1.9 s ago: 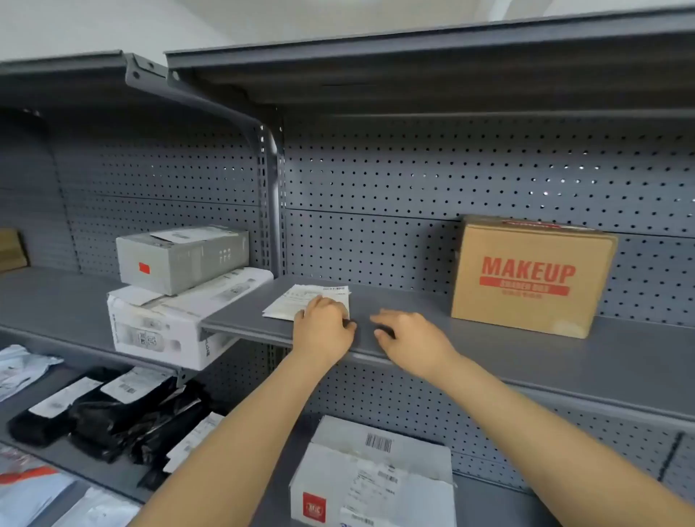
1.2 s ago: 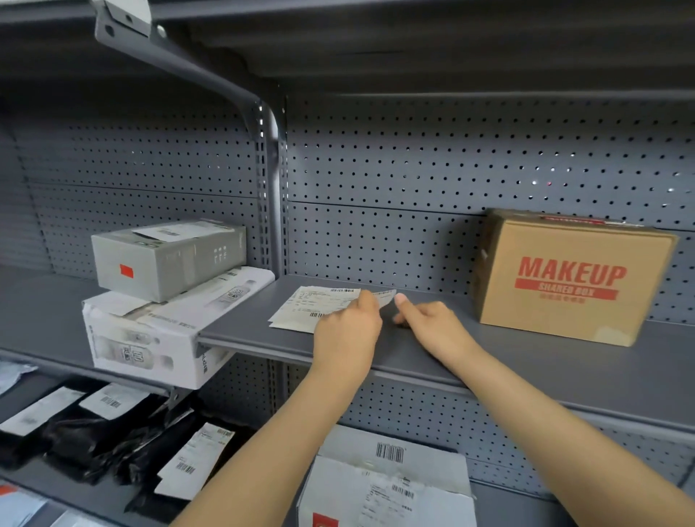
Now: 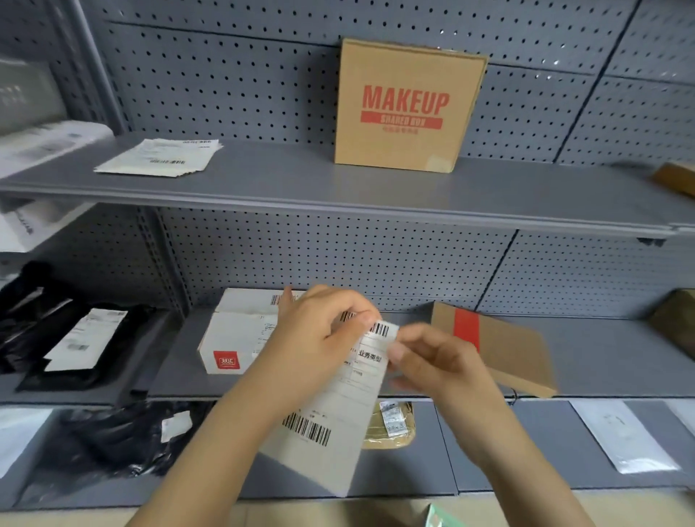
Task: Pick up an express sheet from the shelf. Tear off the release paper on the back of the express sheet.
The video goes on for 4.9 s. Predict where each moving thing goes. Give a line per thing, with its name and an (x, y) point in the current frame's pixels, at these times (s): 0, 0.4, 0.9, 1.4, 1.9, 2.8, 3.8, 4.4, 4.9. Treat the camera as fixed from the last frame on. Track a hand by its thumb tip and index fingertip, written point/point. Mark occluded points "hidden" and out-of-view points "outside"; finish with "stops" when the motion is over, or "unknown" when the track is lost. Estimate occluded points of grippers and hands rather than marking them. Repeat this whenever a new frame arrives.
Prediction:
white printed express sheet: (335, 404) (336, 427) (337, 424) (347, 408) (360, 395) (385, 384) (363, 331) (344, 322) (324, 321)
translucent release paper: hidden hidden hidden hidden hidden (398, 347) (419, 339) (420, 334) (422, 333)
left hand: (373, 309)/(380, 325) (374, 329)/(377, 350) (377, 330)/(380, 351) (382, 332)/(393, 326) (395, 345)/(391, 351) (373, 340)/(380, 346) (321, 328)/(327, 332) (292, 319)/(299, 317) (268, 317)/(276, 319)
right hand: (381, 348)/(378, 352) (404, 352)/(403, 363) (398, 353)/(399, 365) (394, 349)/(393, 364) (390, 343)/(387, 357) (407, 343)/(404, 358) (452, 337)/(454, 336) (467, 338)/(476, 341) (478, 339)/(483, 339)

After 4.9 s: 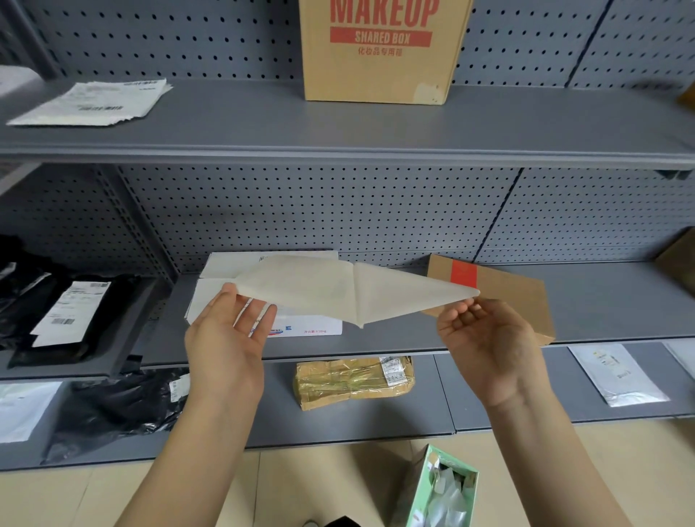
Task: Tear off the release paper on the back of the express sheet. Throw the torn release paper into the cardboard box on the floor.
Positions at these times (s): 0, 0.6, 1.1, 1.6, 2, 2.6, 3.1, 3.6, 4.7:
white printed express sheet: (298, 286) (275, 298) (213, 279) (305, 281) (394, 290) (485, 331) (495, 383) (451, 423) (426, 438)
translucent release paper: (408, 293) (414, 302) (429, 314) (486, 330) (537, 360) (633, 462) (568, 472) (500, 495) (452, 498)
left hand: (234, 285)/(242, 287) (201, 288)/(208, 281) (185, 288)/(194, 286) (280, 283)/(286, 279) (369, 282)/(378, 291) (464, 302)/(476, 308) (476, 360)/(481, 362) (441, 406)/(444, 409) (416, 428)/(420, 432)
right hand: (470, 297)/(475, 296) (484, 297)/(486, 294) (485, 303)/(490, 304) (522, 340)/(530, 345) (585, 388)/(595, 391) (670, 468)/(692, 471) (596, 518)/(607, 520) (503, 513)/(501, 511) (466, 513)/(460, 512)

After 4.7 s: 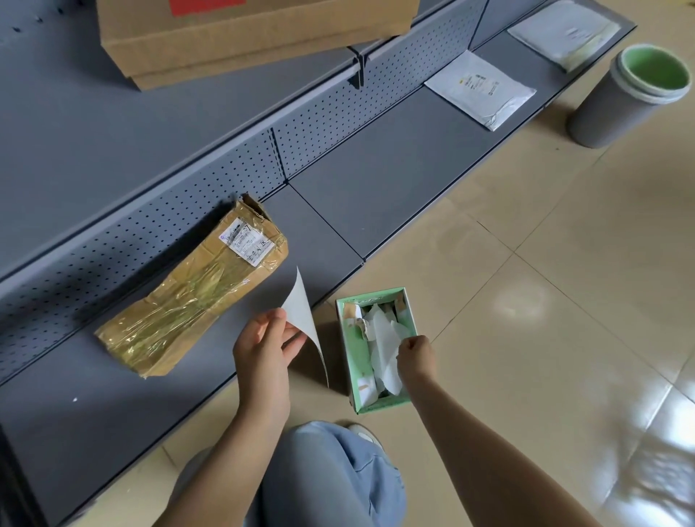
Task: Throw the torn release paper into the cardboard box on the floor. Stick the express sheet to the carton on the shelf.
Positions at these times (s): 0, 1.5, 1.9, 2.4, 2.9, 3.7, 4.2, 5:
white printed express sheet: (303, 316) (215, 156) outside hidden hidden hidden hidden hidden
translucent release paper: (387, 346) (420, 513) (420, 513) (420, 513) hidden hidden hidden hidden
left hand: (280, 312)/(287, 316) (144, 175)/(163, 191) outside unknown
right hand: (410, 346)/(403, 350) (274, 259)/(285, 247) (257, 103)/(263, 103) unknown

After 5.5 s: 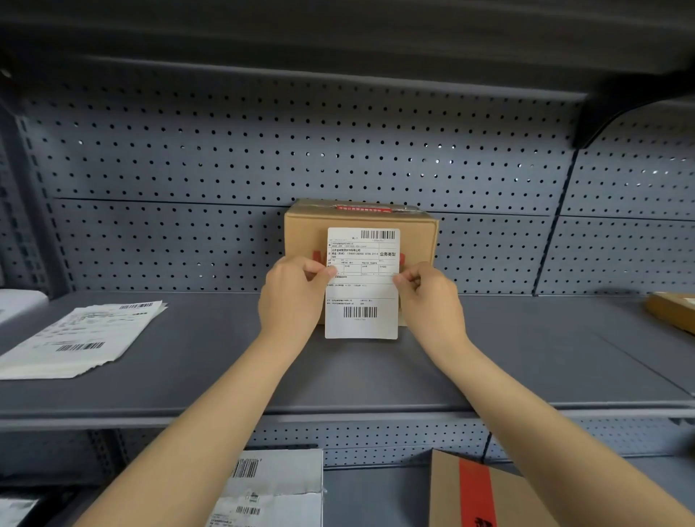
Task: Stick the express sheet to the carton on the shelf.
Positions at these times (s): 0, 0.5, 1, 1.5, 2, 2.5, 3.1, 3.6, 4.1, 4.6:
left hand: (330, 264)/(331, 275) (330, 257)/(329, 268) (332, 261)/(318, 270) (312, 298)/(350, 263) (296, 286)/(337, 250) (299, 276)/(333, 234) (297, 307)/(339, 276) (287, 323)/(326, 308) (305, 326)/(344, 309) (294, 332)/(334, 311)
right hand: (398, 274)/(399, 284) (395, 268)/(397, 278) (395, 267)/(411, 282) (419, 300)/(393, 281) (417, 285)/(387, 258) (433, 284)/(399, 247) (440, 315)/(400, 294) (434, 322)/(397, 312) (414, 328)/(380, 314) (431, 329)/(394, 313)

